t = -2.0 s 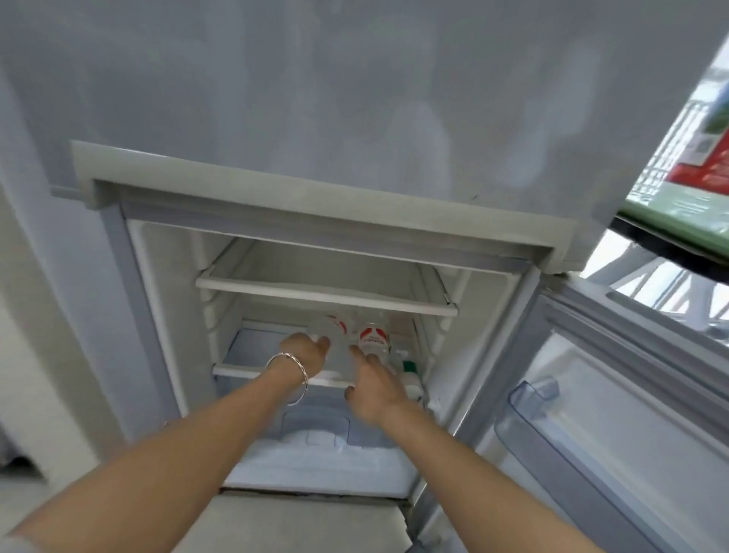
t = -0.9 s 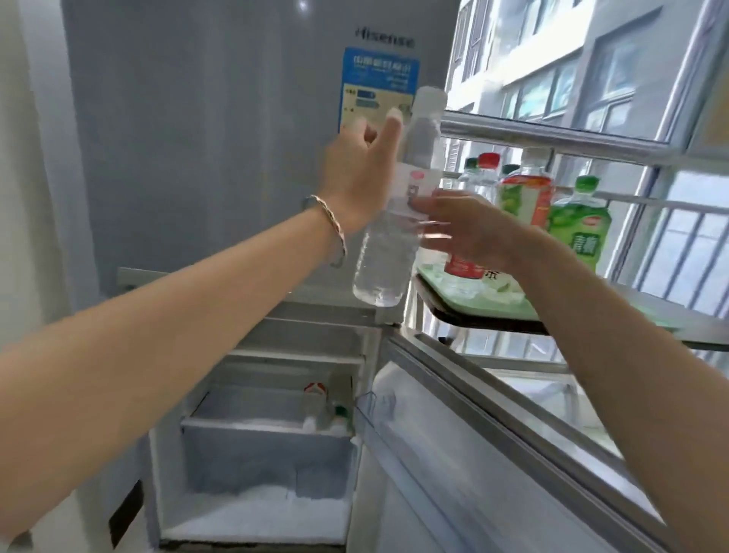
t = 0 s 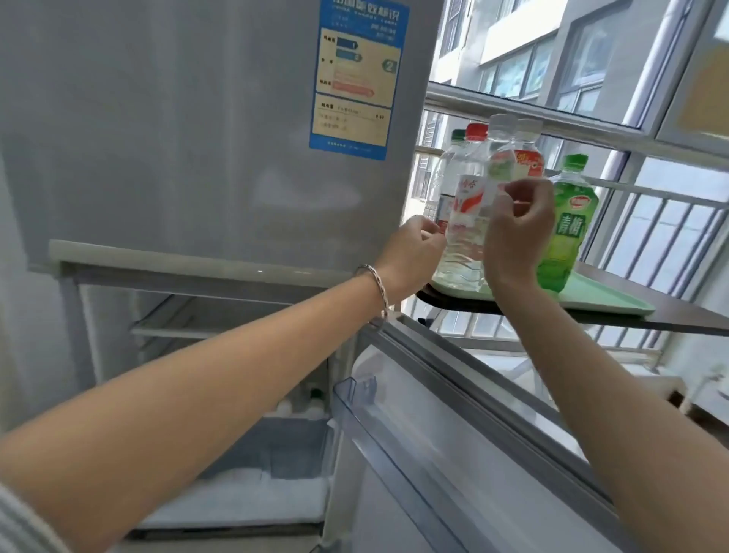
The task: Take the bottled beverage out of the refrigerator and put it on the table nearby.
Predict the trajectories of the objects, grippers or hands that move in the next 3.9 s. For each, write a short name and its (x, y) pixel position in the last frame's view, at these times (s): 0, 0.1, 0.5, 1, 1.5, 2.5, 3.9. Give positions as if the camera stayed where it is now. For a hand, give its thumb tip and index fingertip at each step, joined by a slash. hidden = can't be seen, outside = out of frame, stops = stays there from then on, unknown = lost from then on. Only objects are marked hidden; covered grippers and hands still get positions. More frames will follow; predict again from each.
clear water bottle with red and white label: (476, 211) (490, 216) stops
clear water bottle with red and white label: (286, 400) (286, 400) (286, 400) (286, 400) (281, 378) (282, 268) (476, 196)
left hand: (445, 233)/(446, 234) (411, 270)/(419, 277) (267, 393)/(265, 405) (265, 410)/(261, 416) (287, 392)/(283, 410) (330, 166)/(292, 186) (435, 238)/(445, 242)
right hand: (502, 201)/(503, 192) (430, 212)/(419, 210) (242, 353)/(240, 355) (276, 419)/(279, 398) (303, 421)/(301, 401) (274, 304)/(289, 263) (457, 223)/(453, 215)

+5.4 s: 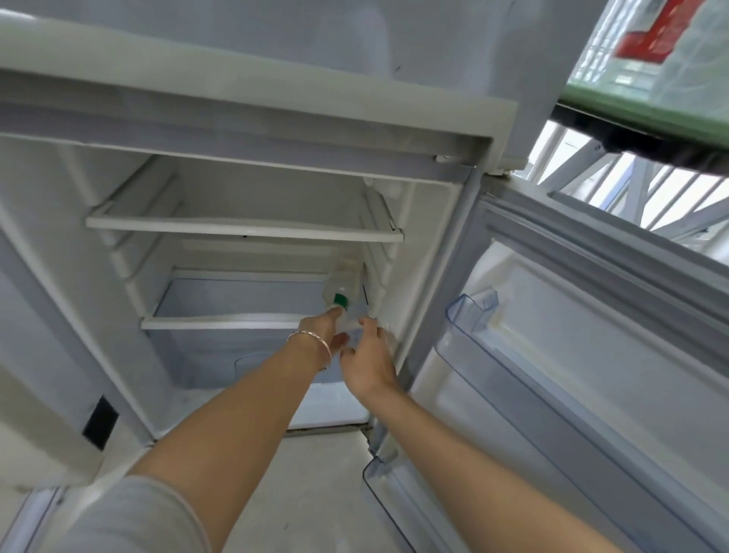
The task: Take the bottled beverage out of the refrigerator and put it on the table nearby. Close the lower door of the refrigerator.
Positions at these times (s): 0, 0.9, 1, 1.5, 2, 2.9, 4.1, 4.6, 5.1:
bottle with green neck band and illustrated label: (343, 285) (321, 143) (399, 2) outside outside outside outside outside hidden
gray lower refrigerator door: (581, 382) (581, 382) (581, 382) (581, 382) (581, 382) (581, 382) (440, 450) (258, 419) (262, 361)
left hand: (346, 306)/(339, 323) outside unknown
right hand: (349, 346)/(359, 315) (284, 177)/(381, 97) (365, 16)/outside outside outside outside outside/(611, 477) (268, 438)/(237, 360) (134, 338)/(161, 195)

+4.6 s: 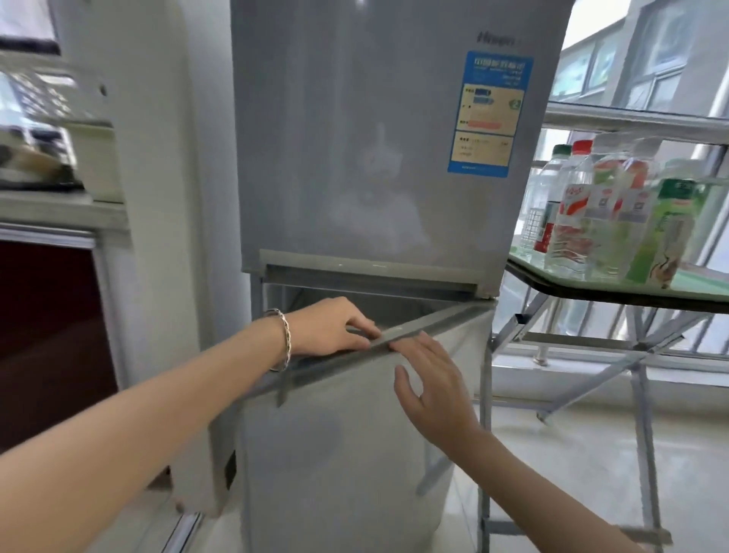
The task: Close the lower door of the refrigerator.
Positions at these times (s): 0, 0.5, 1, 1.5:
gray lower refrigerator door: (359, 439) (355, 405) (363, 375) (359, 382)
left hand: (371, 344)/(383, 335) (326, 337)/(319, 292) (327, 350)/(311, 293) (319, 338)/(315, 283)
right hand: (398, 368)/(388, 349) (333, 360)/(349, 308) (324, 340)/(342, 289) (324, 342)/(345, 283)

